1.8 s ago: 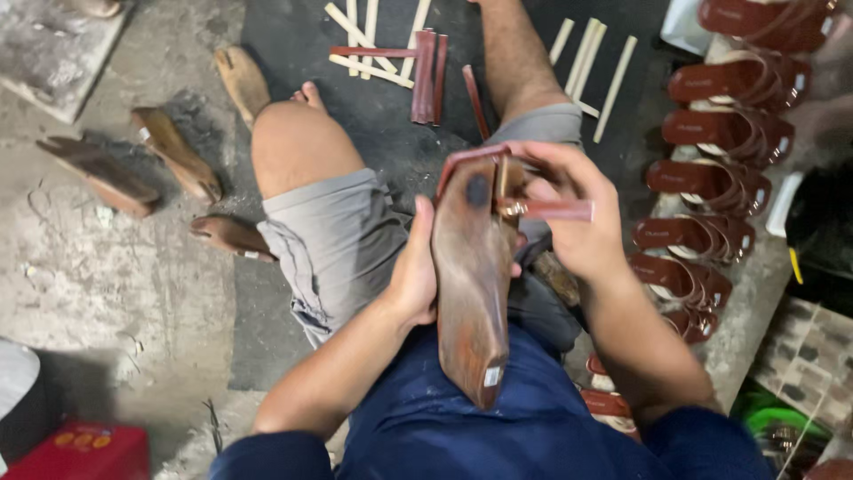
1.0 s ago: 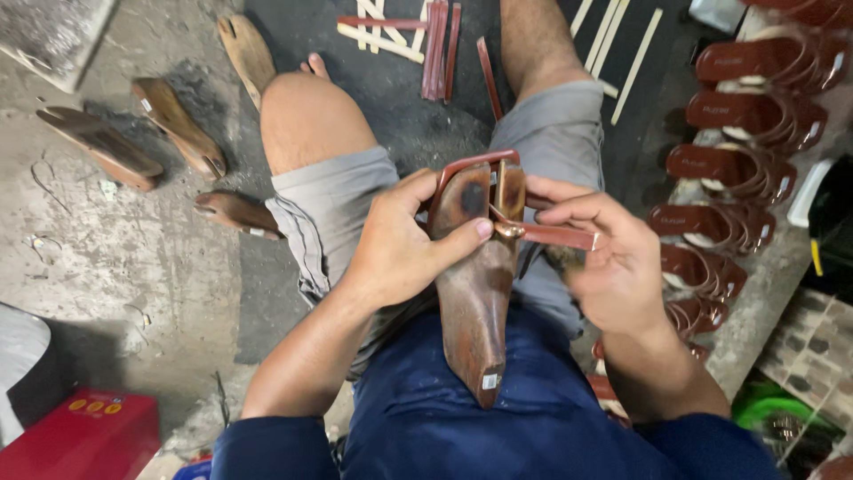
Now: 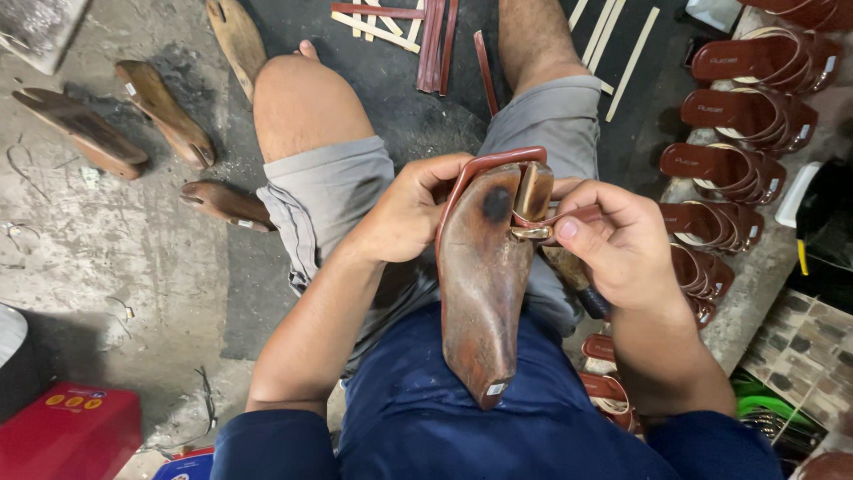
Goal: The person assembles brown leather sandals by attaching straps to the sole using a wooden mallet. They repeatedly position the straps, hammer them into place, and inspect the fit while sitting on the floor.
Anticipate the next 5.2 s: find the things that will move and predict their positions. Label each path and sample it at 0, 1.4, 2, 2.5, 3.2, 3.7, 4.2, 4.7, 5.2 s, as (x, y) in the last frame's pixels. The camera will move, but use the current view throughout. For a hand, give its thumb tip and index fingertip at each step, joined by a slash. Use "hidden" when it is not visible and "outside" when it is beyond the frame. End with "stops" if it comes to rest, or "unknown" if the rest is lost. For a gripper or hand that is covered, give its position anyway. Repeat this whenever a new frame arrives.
wooden shoe last with sandal sole: (482, 273) (479, 269) (475, 273) (475, 275) (498, 282) (496, 283) (491, 266) (494, 240) (429, 230)
brown toe strap with gold ornament: (544, 227) (539, 223) (515, 225) (520, 224) (547, 225) (548, 231) (538, 215) (532, 200) (448, 182)
brown leather strap with cream backing: (632, 64) (632, 64) (632, 64) (632, 64) (632, 64) (632, 64) (632, 64) (632, 64) (657, 75)
left hand: (486, 212)/(499, 185) (491, 237)/(488, 176) (476, 241)/(481, 181) (480, 241)/(484, 185) (511, 236)/(522, 175) (490, 214)/(496, 187) (485, 216)/(471, 178) (421, 224)/(513, 259) (401, 208)/(432, 212)
right hand: (563, 224)/(558, 222) (549, 228)/(544, 224) (534, 210)/(526, 210) (541, 207)/(529, 210) (578, 191)/(536, 175) (539, 195)/(535, 164) (558, 181)/(545, 150) (565, 159)/(553, 128) (634, 104)/(645, 99)

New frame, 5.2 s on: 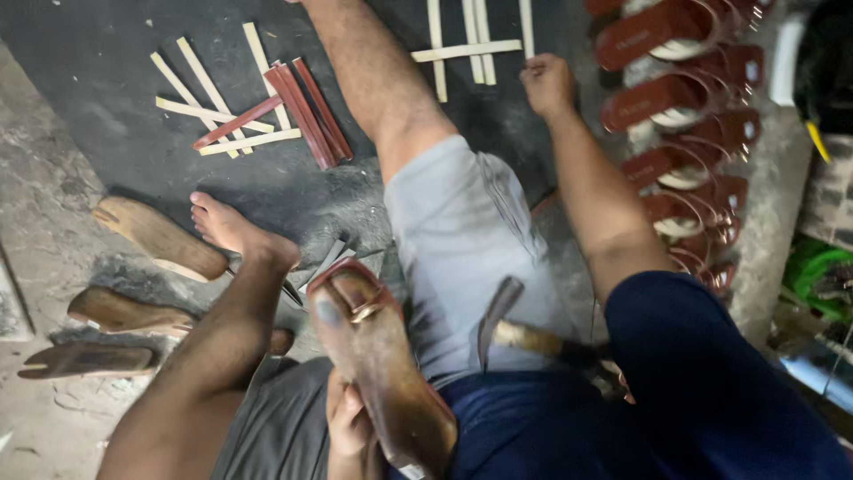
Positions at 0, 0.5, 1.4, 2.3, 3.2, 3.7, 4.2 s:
wooden shoe last with sandal sole: (380, 367) (367, 348) (438, 386) (511, 331) (536, 364) (367, 412) (374, 417)
brown toe strap with gold ornament: (373, 303) (353, 286) (448, 327) hidden hidden (360, 375) (354, 389)
brown leather strap with cream backing: (526, 29) (573, 61) outside (508, 366) (533, 437) outside (414, 475)
left hand: (337, 384)/(376, 329) (331, 364)/(355, 319) outside/(399, 343) (429, 422)/(444, 407) (459, 446)/(470, 360) outside/(343, 385) outside/(372, 376)
right hand: (520, 64)/(528, 54) (581, 67)/(563, 70) (492, 408)/(523, 398) (547, 261)/(520, 264) (537, 336)/(553, 330) (448, 442)/(478, 420) (449, 420)/(464, 409)

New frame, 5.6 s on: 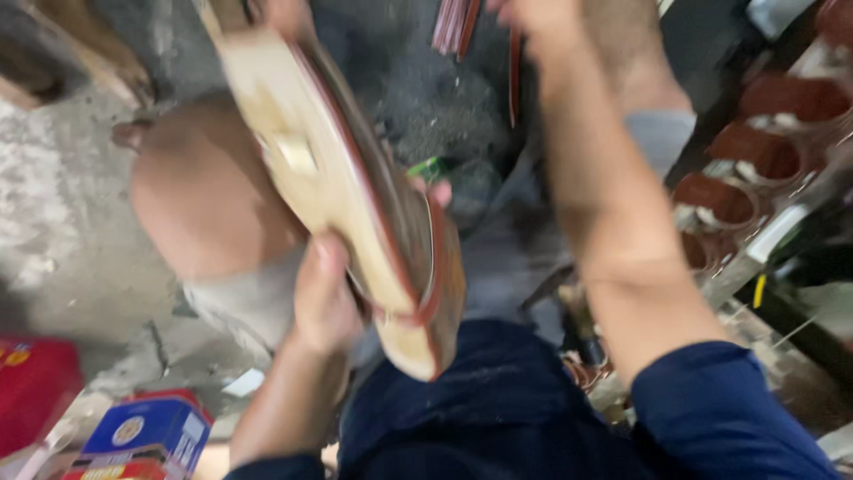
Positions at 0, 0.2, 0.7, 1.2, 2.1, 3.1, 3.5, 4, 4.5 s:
wooden shoe last with sandal sole: (357, 193) (382, 197) (400, 203) (409, 228) (543, 382) (562, 426) (556, 393) (531, 403) (452, 380)
brown toe strap with gold ornament: hidden hidden hidden hidden (612, 335) (650, 404) (642, 364) (600, 375) (474, 350)
brown leather strap with cream backing: (429, 273) (423, 241) (426, 249) (425, 276) (522, 437) (534, 473) (532, 441) (501, 453) (452, 454)
brown leather strap with cream backing: hidden (468, 15) (478, 17) (440, 36) (533, 367) (575, 404) (565, 408) (532, 382) (458, 413)
left hand: (318, 244)/(390, 159) (323, 202)/(396, 169) (344, 194)/(419, 186) (350, 207)/(413, 182) (517, 405)/(522, 303) (522, 443)/(526, 420) (504, 423)/(507, 394) (495, 420)/(501, 339) (436, 466)/(439, 320)
right hand: outside (463, 46)/(459, 55) (454, 43)/(468, 41) (440, 92)/(436, 75) (594, 384)/(615, 372) (638, 412)/(626, 376) (626, 413)/(617, 382) (575, 413)/(593, 411) (513, 421)/(508, 406)

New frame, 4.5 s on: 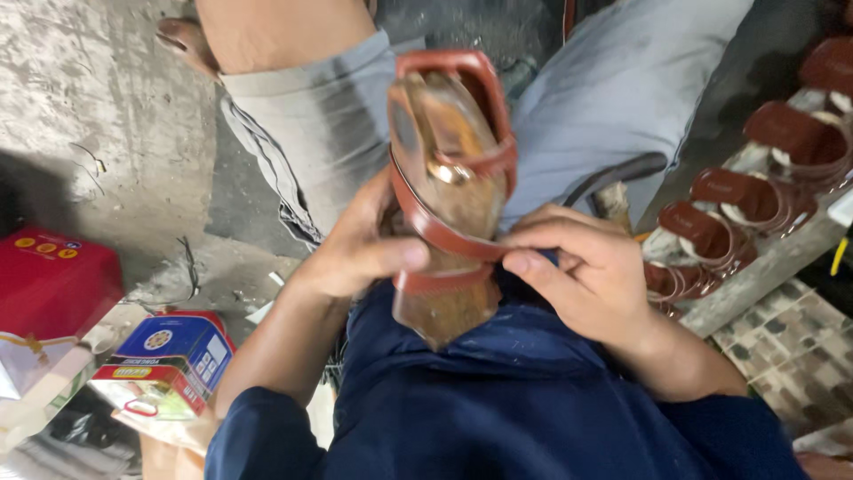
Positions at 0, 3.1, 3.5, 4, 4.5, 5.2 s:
wooden shoe last with sandal sole: (450, 200) (470, 120) (515, 194) (514, 234) (511, 286) (457, 290)
brown toe strap with gold ornament: (477, 165) (508, 61) (576, 135) (561, 194) (532, 276) (529, 352)
brown leather strap with cream backing: (443, 280) (467, 180) (497, 262) (511, 310) (516, 351) (430, 186)
brown leather strap with cream backing: (453, 237) (462, 113) (484, 173) (528, 259) (524, 319) (523, 246)
brown leather strap with cream backing: hidden hidden (514, 204) (487, 196) (474, 244) (496, 252)
left hand: (421, 252)/(444, 151) (476, 153)/(440, 50) (503, 206)/(505, 97) (517, 258)/(525, 106) (494, 314)/(509, 196) (463, 359)/(469, 398)
right hand: (513, 258)/(509, 244) outside (585, 197)/(592, 189) (596, 203)/(594, 184) (573, 242)/(566, 234) (535, 327)/(531, 320)

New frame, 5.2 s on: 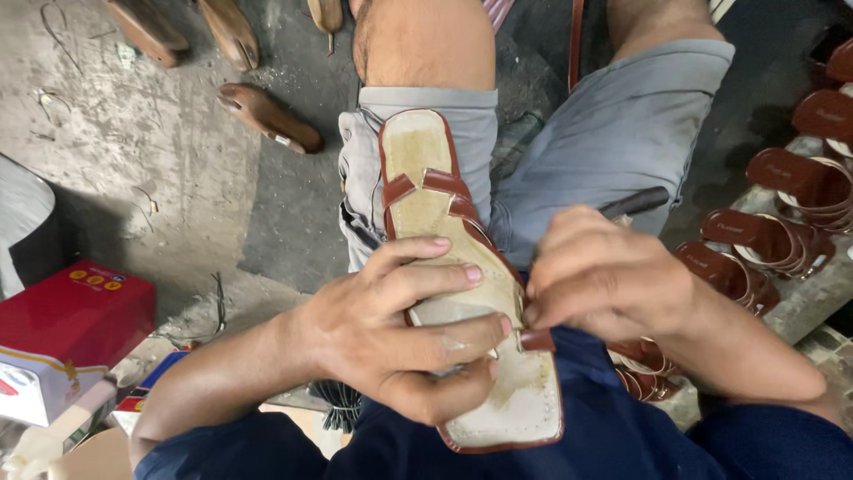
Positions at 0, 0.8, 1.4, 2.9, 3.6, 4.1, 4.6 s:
wooden shoe last with sandal sole: (467, 280) (544, 229) (555, 244) (563, 133) (570, 91) (550, 90) (552, 102)
brown toe strap with gold ornament: (536, 340) (611, 173) (627, 180) hidden hidden hidden hidden
brown leather strap with cream backing: (444, 183) (529, 272) (549, 273) hidden hidden hidden hidden
brown leather strap with cream backing: (529, 241) (529, 188) (576, 191) hidden hidden hidden hidden
brown leather strap with cream backing: (507, 273) (568, 214) (550, 240) hidden hidden hidden hidden
hammer with wooden handle: (626, 213) (626, 213) hidden (564, 253) (585, 177) (653, 205) (660, 246)
left hand: (472, 350)/(477, 377) (524, 230)/(486, 171) (491, 247)/(495, 254) (514, 152)/(553, 98) (512, 45)/(492, 20) (496, 41)/(476, 13) (498, 44)/(489, 21)
right hand: (542, 319)/(537, 310) (570, 95)/(558, 95) (650, 109)/(625, 117) (572, 286)/(593, 244) (586, 216)/(597, 174) (651, 233)/(627, 224) (626, 256)/(625, 223)

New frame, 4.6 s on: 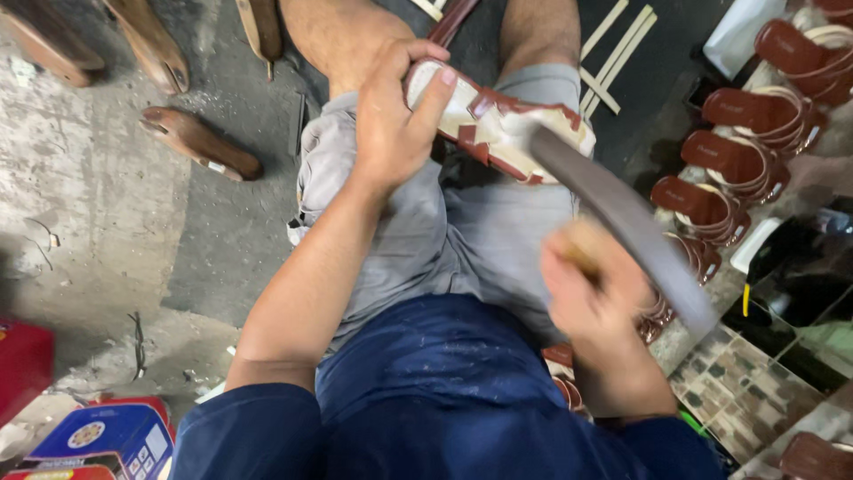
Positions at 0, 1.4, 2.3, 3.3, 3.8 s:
hammer with wooden handle: (593, 247) (572, 168) (709, 191) (559, 227) (581, 224)
right hand: (566, 257)/(563, 228) (569, 226)/(580, 175) (673, 249)/(715, 206) (549, 260)/(577, 232) (568, 260)/(582, 238)

